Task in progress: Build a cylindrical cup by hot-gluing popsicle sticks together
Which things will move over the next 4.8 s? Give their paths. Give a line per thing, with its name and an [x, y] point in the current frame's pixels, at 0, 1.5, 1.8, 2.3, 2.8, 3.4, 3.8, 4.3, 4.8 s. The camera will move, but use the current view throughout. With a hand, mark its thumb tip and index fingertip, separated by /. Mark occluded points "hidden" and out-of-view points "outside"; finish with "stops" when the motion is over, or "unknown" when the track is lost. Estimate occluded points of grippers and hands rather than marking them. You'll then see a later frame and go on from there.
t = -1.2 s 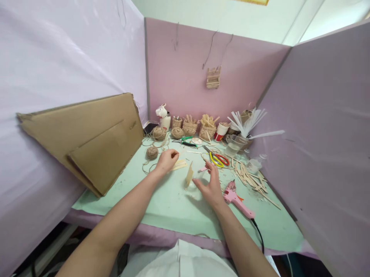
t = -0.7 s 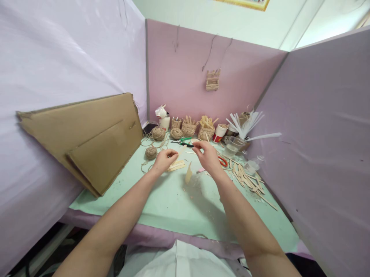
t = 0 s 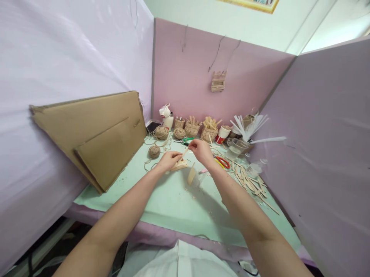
wooden popsicle stick: [184, 153] [187, 154] [182, 161] [183, 159] [184, 156] [183, 161] [182, 158] stops
left hand: [182, 156]/[184, 158] [187, 158]/[185, 157] [186, 157]/[186, 159] [186, 158]/[187, 159] [187, 157]/[186, 156] [185, 156]/[186, 157] [183, 154]/[184, 154] [179, 147]/[178, 147] [179, 146]/[176, 149]
right hand: [190, 147]/[188, 148] [188, 148]/[191, 147] [189, 149]/[191, 146] [189, 145]/[190, 146] [189, 148]/[190, 150] [186, 150]/[189, 152] [186, 149]/[187, 149] [181, 162]/[182, 162] [185, 160]/[183, 161]

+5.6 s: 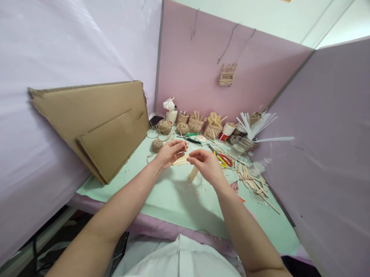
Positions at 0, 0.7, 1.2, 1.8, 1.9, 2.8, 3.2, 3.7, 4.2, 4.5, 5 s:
pink hot glue gun: [236, 192] [236, 192] [236, 192] [236, 192] [236, 192] [236, 192] [236, 192] [236, 192] [236, 197] [236, 196] [227, 187]
wooden popsicle stick: [186, 150] [186, 149] [187, 149] [188, 152] [188, 152] [190, 157] [191, 152] [190, 157] [192, 170] [191, 170] [189, 166]
left hand: [185, 143]/[185, 143] [180, 138]/[183, 139] [182, 140]/[182, 143] [183, 142]/[182, 144] [183, 142]/[182, 143] [190, 149]/[186, 151] [190, 149]/[192, 148] [189, 149]/[189, 149] [194, 164]/[192, 164] [193, 167]/[193, 165] [189, 158]/[190, 157]
right hand: [187, 158]/[189, 157] [192, 160]/[191, 161] [198, 163]/[195, 163] [198, 163]/[195, 163] [198, 164]/[195, 164] [197, 160]/[194, 164] [194, 165]/[195, 171] [202, 176]/[197, 176] [239, 210]/[244, 202] [234, 200]/[239, 201] [227, 197]/[214, 187]

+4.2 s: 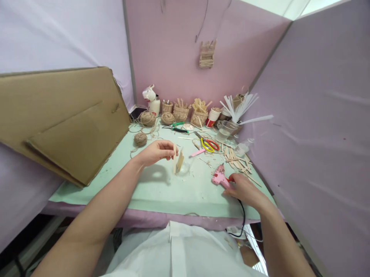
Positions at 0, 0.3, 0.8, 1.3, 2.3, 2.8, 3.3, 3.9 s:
pink hot glue gun: [221, 179] [221, 178] [205, 172] [197, 171] [196, 171] [196, 172] [196, 174] [200, 176]
wooden popsicle stick: [175, 160] [175, 160] [172, 157] [172, 158] [172, 159] [171, 158] [171, 156] [170, 155]
left hand: [177, 153]/[176, 154] [176, 156]/[177, 155] [171, 148]/[173, 147] [172, 152]/[174, 151] [172, 154]/[174, 153] [171, 151]/[173, 150] [170, 149]/[171, 148] [170, 148]/[171, 147]
right hand: [226, 190]/[230, 183] [221, 182]/[226, 182] [209, 181]/[198, 173] [202, 181]/[193, 180] [201, 180]/[192, 176] [201, 181]/[193, 179] [201, 182]/[193, 182] [204, 183]/[197, 184]

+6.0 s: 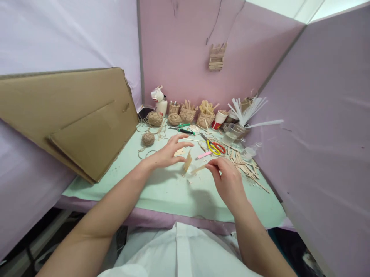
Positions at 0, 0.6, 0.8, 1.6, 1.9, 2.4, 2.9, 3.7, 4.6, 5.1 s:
left hand: [188, 161]/[194, 147] [192, 159]/[194, 162] [192, 160]/[194, 162] [192, 163]/[195, 162] [192, 164]/[194, 162] [190, 163]/[194, 162] [192, 163]/[195, 162] [193, 164]/[197, 161] [196, 168]/[198, 154] [198, 167]/[198, 155]
right hand: [208, 164]/[209, 168] [202, 164]/[201, 168] [200, 164]/[200, 168] [200, 164]/[199, 166] [198, 165]/[199, 165] [198, 165]/[200, 167] [199, 164]/[200, 164] [198, 164]/[199, 163] [198, 162]/[201, 157] [198, 162]/[202, 157]

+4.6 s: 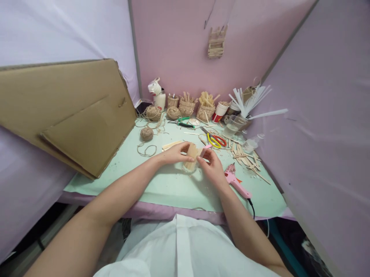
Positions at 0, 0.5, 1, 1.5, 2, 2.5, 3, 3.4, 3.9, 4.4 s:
left hand: [196, 161]/[198, 148] [197, 161]/[197, 148] [198, 158]/[196, 147] [197, 159]/[196, 146] [194, 158]/[195, 145] [194, 161]/[196, 146] [193, 162]/[196, 147] [193, 155]/[195, 143] stops
right hand: [197, 156]/[201, 151] [197, 155]/[201, 150] [196, 157]/[200, 151] [195, 157]/[200, 152] [192, 162]/[199, 150] [196, 158]/[202, 147] [197, 156]/[202, 147] [195, 159]/[200, 148] [192, 161]/[198, 150] [203, 152]/[209, 138]

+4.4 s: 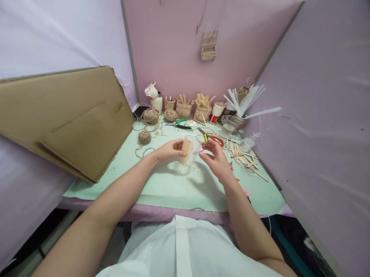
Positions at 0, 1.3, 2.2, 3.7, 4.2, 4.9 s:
pink hot glue gun: [238, 184] [238, 184] [238, 184] [238, 184] [238, 184] [230, 174]
wooden popsicle stick: hidden hidden hidden [185, 146] [176, 171] [171, 156]
left hand: [188, 156]/[191, 145] [176, 138]/[176, 135] [168, 144]/[169, 147] [182, 148]/[181, 149] [179, 166]/[184, 165] [172, 148]/[172, 148]
right hand: [199, 153]/[205, 139] [187, 156]/[200, 140] [186, 159]/[199, 143] [192, 144]/[192, 147] [186, 157]/[186, 163] [222, 174]/[224, 172]

